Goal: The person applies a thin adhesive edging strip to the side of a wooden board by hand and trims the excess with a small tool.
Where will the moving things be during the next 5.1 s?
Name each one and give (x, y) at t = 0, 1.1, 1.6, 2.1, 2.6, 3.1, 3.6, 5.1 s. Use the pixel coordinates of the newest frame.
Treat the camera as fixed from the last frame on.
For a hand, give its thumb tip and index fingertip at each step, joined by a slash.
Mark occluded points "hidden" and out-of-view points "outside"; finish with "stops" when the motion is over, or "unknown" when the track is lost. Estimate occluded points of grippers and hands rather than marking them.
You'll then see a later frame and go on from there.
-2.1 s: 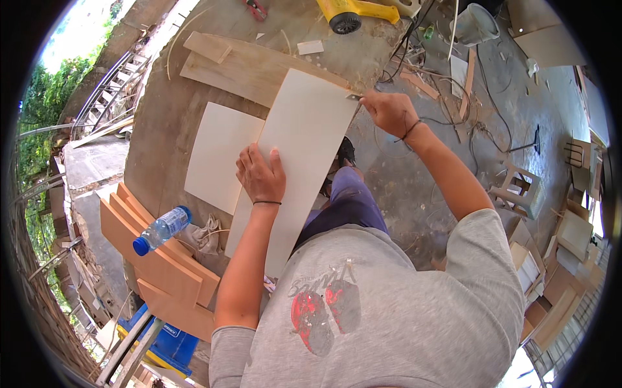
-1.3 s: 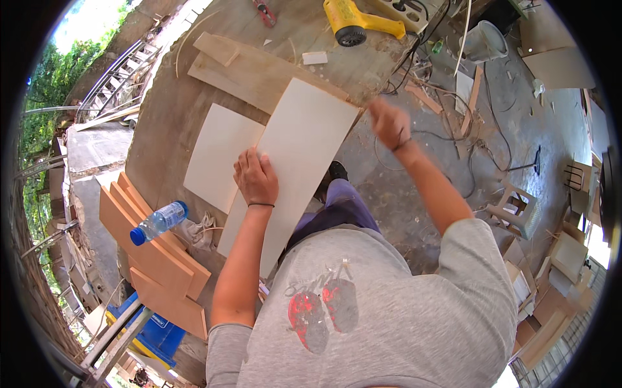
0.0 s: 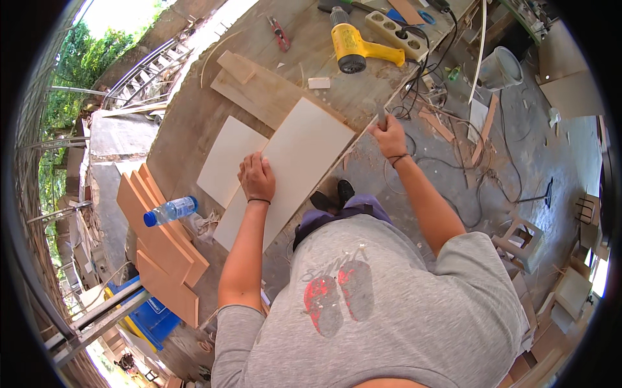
long white laminated board: (290, 170) (284, 173) (281, 180) (276, 193) (285, 184) (290, 183) (287, 190) (281, 191)
small metal trimming blade: (381, 116) (389, 155) (356, 126) (335, 164) (314, 203) (363, 120) hidden hidden
left hand: (266, 161)/(260, 152) (261, 182)/(246, 171) (265, 196)/(252, 175) (268, 199)/(256, 172) (271, 191)/(260, 168) (272, 189)/(265, 167) (275, 188)/(266, 163) (276, 187)/(263, 162)
right hand: (369, 126)/(377, 125) (388, 155)/(387, 152) (361, 135)/(352, 124) (293, 225)/(287, 217) (316, 214)/(315, 204) (366, 129)/(362, 118) (257, 278)/(250, 271) (315, 198)/(310, 190)

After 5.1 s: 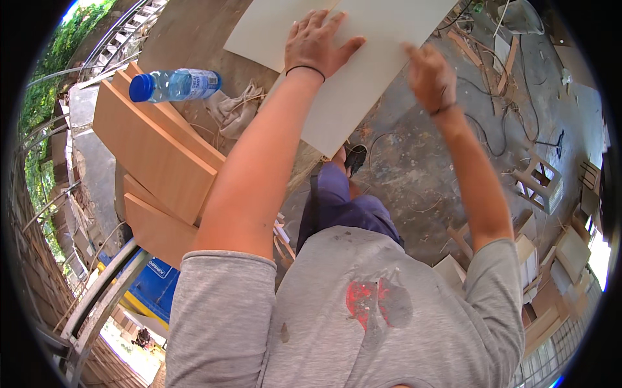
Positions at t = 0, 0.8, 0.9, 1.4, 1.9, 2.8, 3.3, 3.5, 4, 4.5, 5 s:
small metal trimming blade: hidden hidden hidden hidden (372, 83) hidden hidden (441, 3) (437, 13) (432, 23) outside
right hand: (411, 63)/(404, 53) (326, 194)/(307, 184) (371, 137)/(355, 116) (385, 120)/(371, 99) (370, 120)/(361, 102) (391, 101)/(372, 86) (384, 115)/(363, 107) (455, 15)/(442, 3) (425, 65)/(416, 50) (445, 25)/(431, 15) (459, 2)/outside

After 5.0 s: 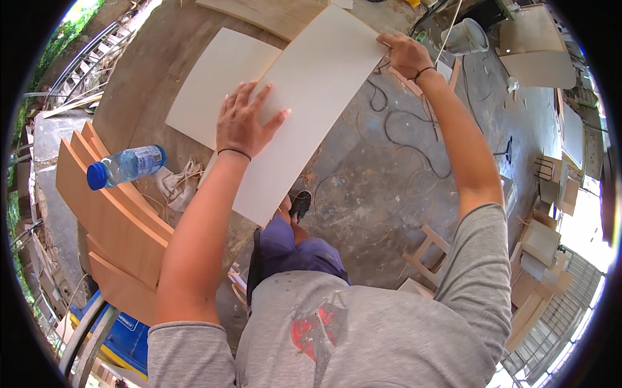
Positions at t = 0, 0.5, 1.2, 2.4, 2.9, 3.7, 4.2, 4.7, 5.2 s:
long white laminated board: (296, 109) (298, 110) (298, 112) (299, 122) (295, 120) (297, 107) (260, 94) (240, 102) (242, 104)
small metal trimming blade: (380, 40) (367, 57) (345, 110) hidden (261, 211) (318, 245) (370, 215) (364, 183) (317, 171)
left hand: (282, 112)/(268, 84) (283, 111)/(268, 84) (285, 111)/(270, 83) (289, 109)/(272, 80) (291, 107)/(276, 80) (306, 204)/(295, 184) (347, 144)/(324, 136) (331, 96)/(320, 94) (313, 88)/(305, 91)
right hand: (391, 48)/(379, 37) (374, 71)/(364, 60) (352, 124)/(347, 114) (282, 217)/(267, 205) (276, 230)/(260, 210) (319, 254)/(318, 239) (367, 220)/(370, 210) (369, 181)/(370, 170) (320, 184)/(325, 182)

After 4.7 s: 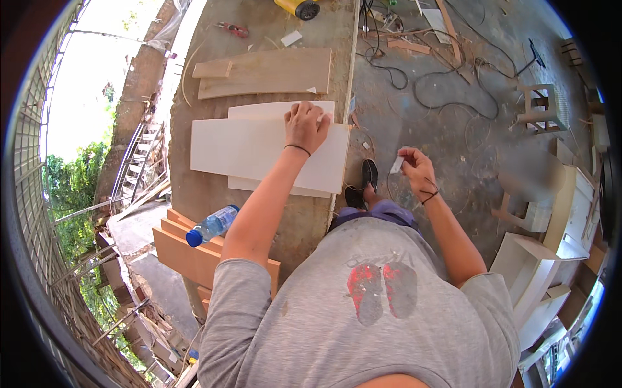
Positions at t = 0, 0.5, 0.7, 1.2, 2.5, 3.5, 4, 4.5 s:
small metal trimming blade: (398, 164) (350, 174) hidden hidden hidden (342, 139) (343, 139) (349, 115)
left hand: (328, 114)/(322, 116) (315, 114)/(311, 120) stops
right hand: (400, 161)/(397, 151) (357, 183)/(360, 179) (351, 177)/(353, 175) (359, 146)/(355, 143) (361, 136)/(357, 134) (356, 144)/(355, 141) (358, 139)/(356, 138) (359, 129)/(358, 128)

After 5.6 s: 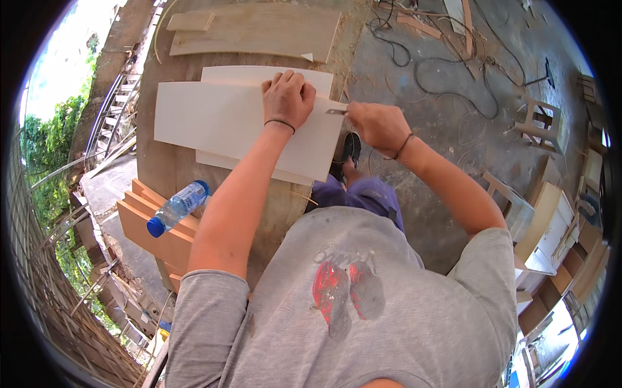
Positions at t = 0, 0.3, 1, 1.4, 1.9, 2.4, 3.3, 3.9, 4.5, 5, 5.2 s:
small metal trimming blade: (337, 112) (341, 105) (394, 123) (388, 128) (385, 124) (339, 117) (341, 116) hidden hidden hidden (347, 103)
left hand: (307, 83)/(299, 90) (305, 83)/(299, 90) (341, 108)/(339, 106) (342, 94)/(337, 95) (333, 91)/(330, 87) (290, 110)/(278, 85) (292, 101)/(280, 80) stops
right hand: (356, 109)/(357, 109) (357, 106)/(360, 105) (391, 133)/(391, 128) (389, 131)/(385, 123) (386, 129)/(387, 119) (356, 133)/(343, 121) (354, 131)/(341, 121) (343, 164)/(331, 159) (333, 208)/(320, 200) (342, 188)/(329, 182) (359, 115)/(352, 107)

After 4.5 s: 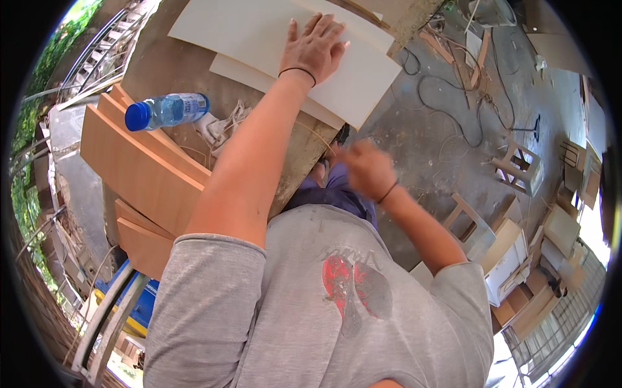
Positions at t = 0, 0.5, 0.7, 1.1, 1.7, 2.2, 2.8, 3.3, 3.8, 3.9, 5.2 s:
long white laminated board: (288, 47) (288, 44) (288, 44) (289, 44) (289, 44) (289, 45) (290, 44) (288, 44) (286, 40) (291, 36) (362, 29)
small metal trimming blade: hidden hidden (396, 68) (377, 93) (346, 134) (321, 168) hidden hidden (444, 107) (447, 128) (477, 153)
right hand: (348, 165)/(338, 152) (365, 146)/(356, 134) (402, 83)/(399, 73) (373, 118)/(366, 104) (357, 143)/(355, 133) (336, 172)/(332, 163) (333, 178)/(320, 171) (346, 175)/(331, 169) (443, 121)/(443, 106) (445, 135)/(447, 122) (476, 157)/(479, 150)

